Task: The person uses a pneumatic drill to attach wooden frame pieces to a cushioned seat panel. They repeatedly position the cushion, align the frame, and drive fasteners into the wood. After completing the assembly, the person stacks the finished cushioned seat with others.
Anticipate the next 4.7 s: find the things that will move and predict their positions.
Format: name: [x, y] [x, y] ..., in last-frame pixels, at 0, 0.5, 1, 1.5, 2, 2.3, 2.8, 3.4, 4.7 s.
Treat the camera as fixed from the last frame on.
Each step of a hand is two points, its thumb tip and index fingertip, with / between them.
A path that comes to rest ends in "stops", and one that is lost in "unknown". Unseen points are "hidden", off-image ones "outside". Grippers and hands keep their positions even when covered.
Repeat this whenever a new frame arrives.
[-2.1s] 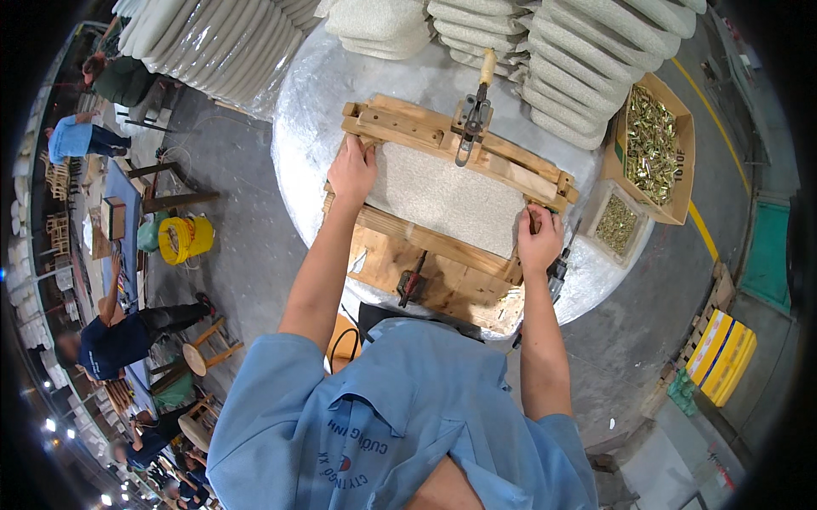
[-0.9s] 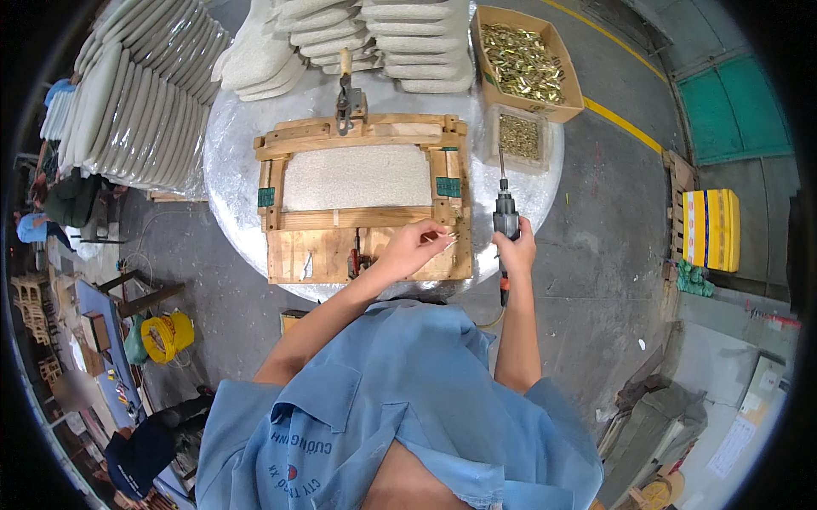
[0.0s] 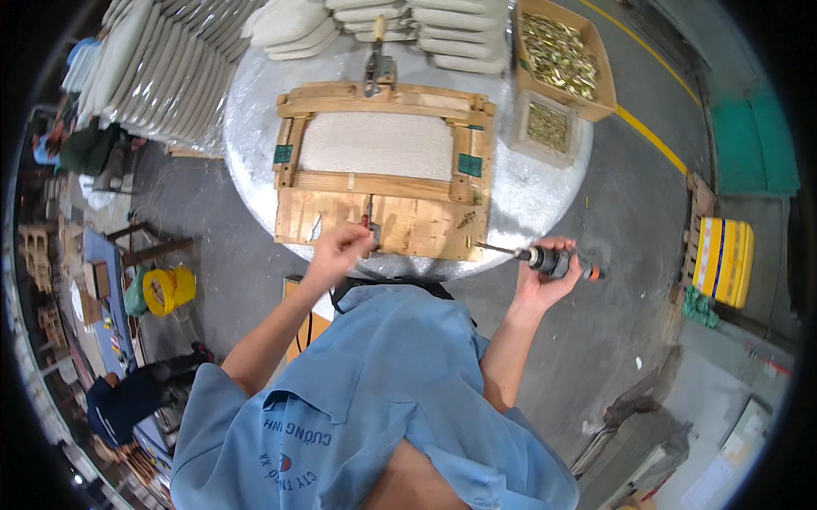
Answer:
grey pneumatic screwdriver: [550, 261] [535, 277] [536, 261] [534, 264] [535, 265] [536, 255] [535, 203] [523, 166] [525, 108]
left hand: [367, 250]/[367, 242] [344, 219]/[343, 215] [366, 229]/[372, 223] [383, 222]/[391, 221] [397, 223]/[405, 223] [403, 218]/[408, 220] [395, 185]/[402, 188] [404, 180]/[412, 186] [445, 160]/[452, 143]
right hand: [576, 261]/[575, 249] [551, 269]/[555, 258] [544, 251]/[553, 234] [527, 245]/[547, 231] [525, 248]/[545, 233] [522, 239]/[543, 226] [529, 197]/[546, 188] [527, 167]/[539, 161] [506, 113]/[532, 102]

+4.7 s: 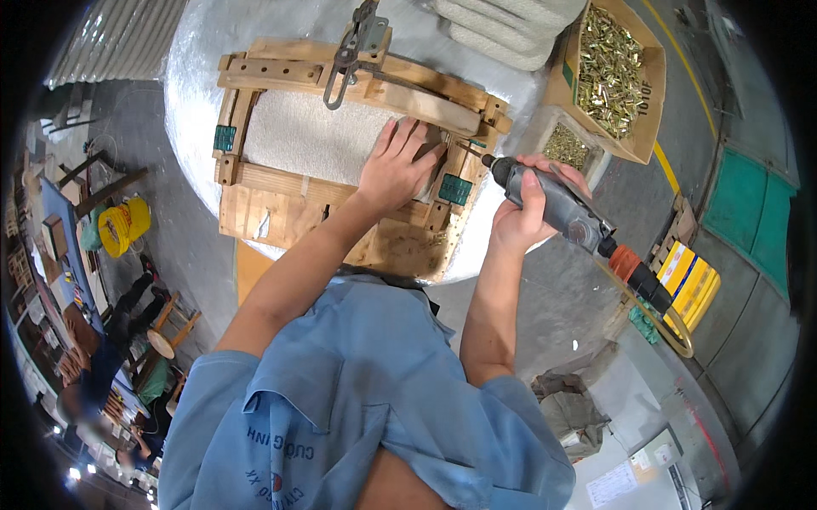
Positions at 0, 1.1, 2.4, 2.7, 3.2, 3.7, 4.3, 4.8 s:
grey pneumatic screwdriver: [558, 207] [534, 190] [525, 167] [543, 189] [507, 356] [508, 376] [508, 378] [517, 370]
left hand: [428, 166]/[443, 147] [437, 172]/[444, 151] [437, 175]/[445, 153] [424, 178]/[437, 160] [400, 236]/[409, 223] [398, 264]/[403, 253] [383, 283]/[392, 280] [395, 247]/[390, 230]
right hand: [528, 173]/[568, 170] [495, 160]/[542, 156] [472, 140]/[509, 124] [495, 161]/[538, 157] [492, 336]/[525, 333] [503, 365]/[532, 356] [503, 371]/[531, 357] [516, 361]/[542, 353]

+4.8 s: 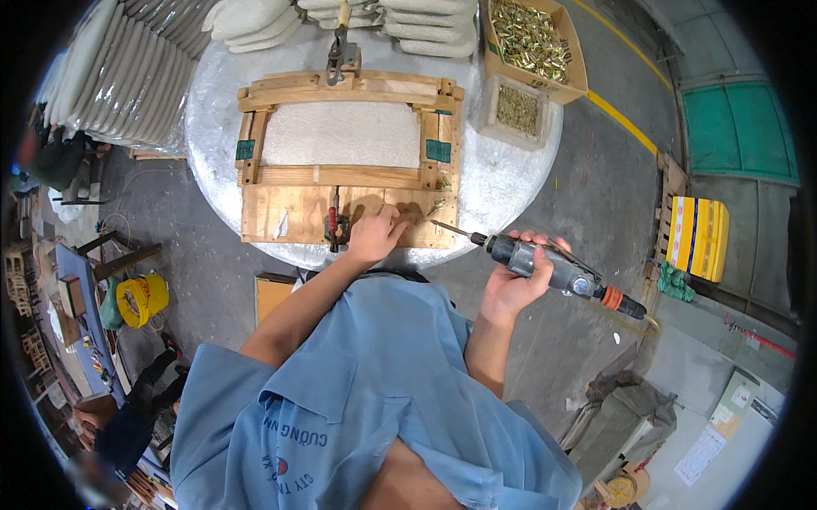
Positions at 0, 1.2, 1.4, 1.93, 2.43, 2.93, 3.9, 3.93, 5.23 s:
grey pneumatic screwdriver: [546, 265] [543, 304] [544, 298] [541, 167] [485, 101] [471, 101] [467, 92] [466, 90] [407, 220]
left hand: [403, 224]/[395, 214] [413, 224]/[412, 217] [409, 217]/[410, 217] [390, 129]/[390, 138] [410, 149]/[420, 130] [411, 149]/[422, 129] [413, 152]/[420, 134] [413, 150]/[419, 132] [330, 175]/[344, 180]
right hand: [539, 251]/[562, 240] [541, 289]/[561, 281] [542, 281]/[560, 273] [504, 141]/[547, 136] [449, 94]/[477, 80] [438, 94]/[467, 81] [427, 95]/[449, 76] [427, 91]/[450, 73] [371, 194]/[431, 175]

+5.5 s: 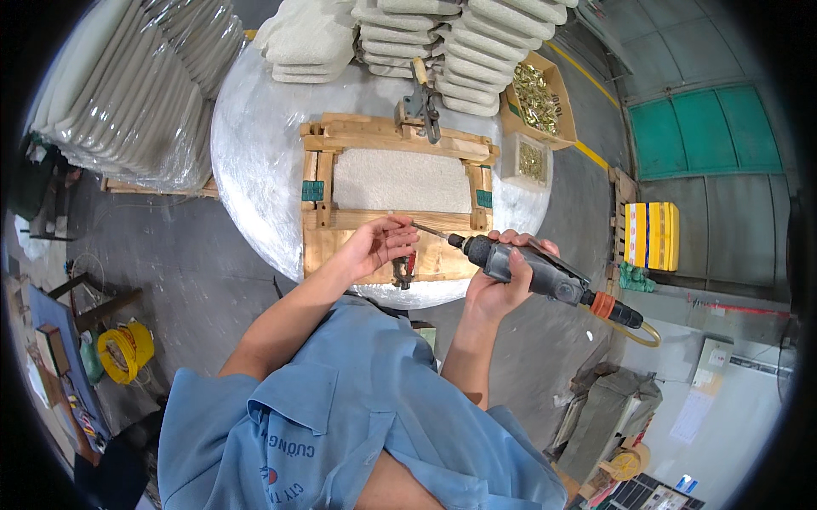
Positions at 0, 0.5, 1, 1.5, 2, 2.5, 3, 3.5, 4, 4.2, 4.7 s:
grey pneumatic screwdriver: [534, 272] [534, 271] [523, 238] [492, 169] [413, 130] [392, 128] [383, 129] [350, 167] [367, 143] [370, 139] [470, 180]
left hand: [396, 217]/[409, 220] [397, 214]/[404, 213] [396, 211]/[400, 210] [357, 178]/[359, 181] [337, 195]/[337, 168] [339, 198]/[343, 170] [337, 193]/[342, 172] [343, 202]/[340, 190] [346, 203]/[344, 181] [345, 202]/[345, 182] [320, 177]/[347, 178]
right hand: [514, 253]/[547, 242] [515, 252]/[546, 241] [503, 219]/[531, 208] [470, 152]/[492, 145] [380, 126]/[407, 108] [362, 127]/[384, 107] [351, 128]/[375, 112] [323, 165]/[337, 141] [335, 148]/[354, 126] [336, 144]/[356, 119] [445, 171]/[474, 151]

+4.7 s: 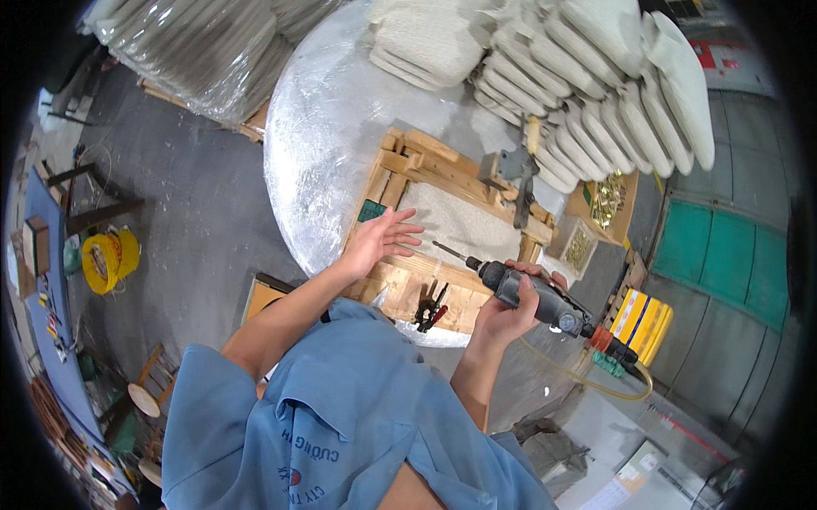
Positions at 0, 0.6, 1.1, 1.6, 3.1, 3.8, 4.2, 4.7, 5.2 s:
grey pneumatic screwdriver: [541, 300] [530, 376] [532, 366] [533, 356] [488, 217] [477, 207] [473, 202] [488, 201] [483, 192]
left hand: [390, 207]/[413, 211] [414, 248]/[448, 254] [402, 244]/[443, 254] [412, 252]/[435, 238] [400, 203]/[369, 169] [400, 199]/[371, 166] stops
right hand: [524, 281]/[556, 272] [520, 360]/[552, 351] [525, 351]/[554, 343] [527, 338]/[553, 331] [462, 193]/[496, 192] [439, 184]/[472, 181] [436, 181]/[471, 173] [459, 179]/[488, 171] [451, 172]/[482, 164]

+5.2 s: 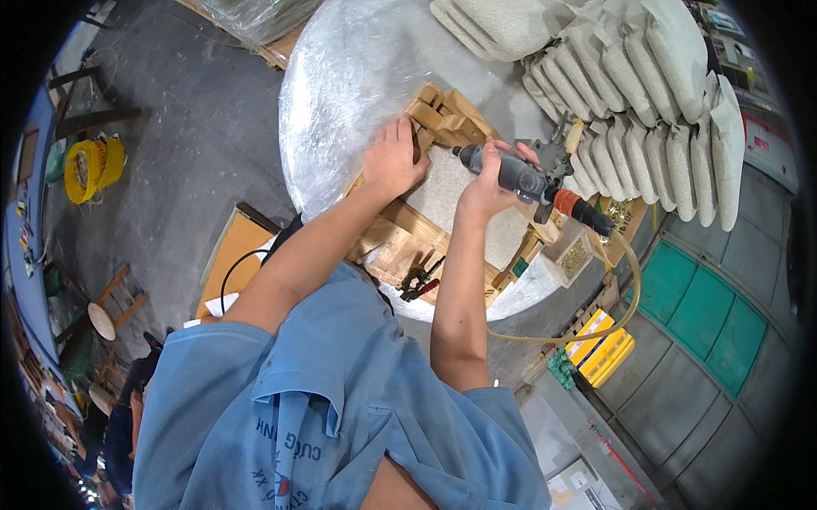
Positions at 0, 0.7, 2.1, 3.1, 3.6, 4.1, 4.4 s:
grey pneumatic screwdriver: [516, 175] [518, 173] [492, 180] [492, 189] [532, 291] [479, 333] [510, 290]
left hand: [424, 156]/[402, 115] [423, 155]/[400, 114] [420, 156]/[399, 115] [420, 160]/[399, 118] [410, 149]/[392, 111] [404, 137]/[388, 99] [344, 174]/[326, 156]
right hand: [489, 144]/[522, 146] [489, 141]/[522, 143] [461, 146]/[502, 150] [451, 155]/[487, 151] [523, 264]/[551, 262] [492, 340]/[486, 327] [523, 292]/[520, 281]

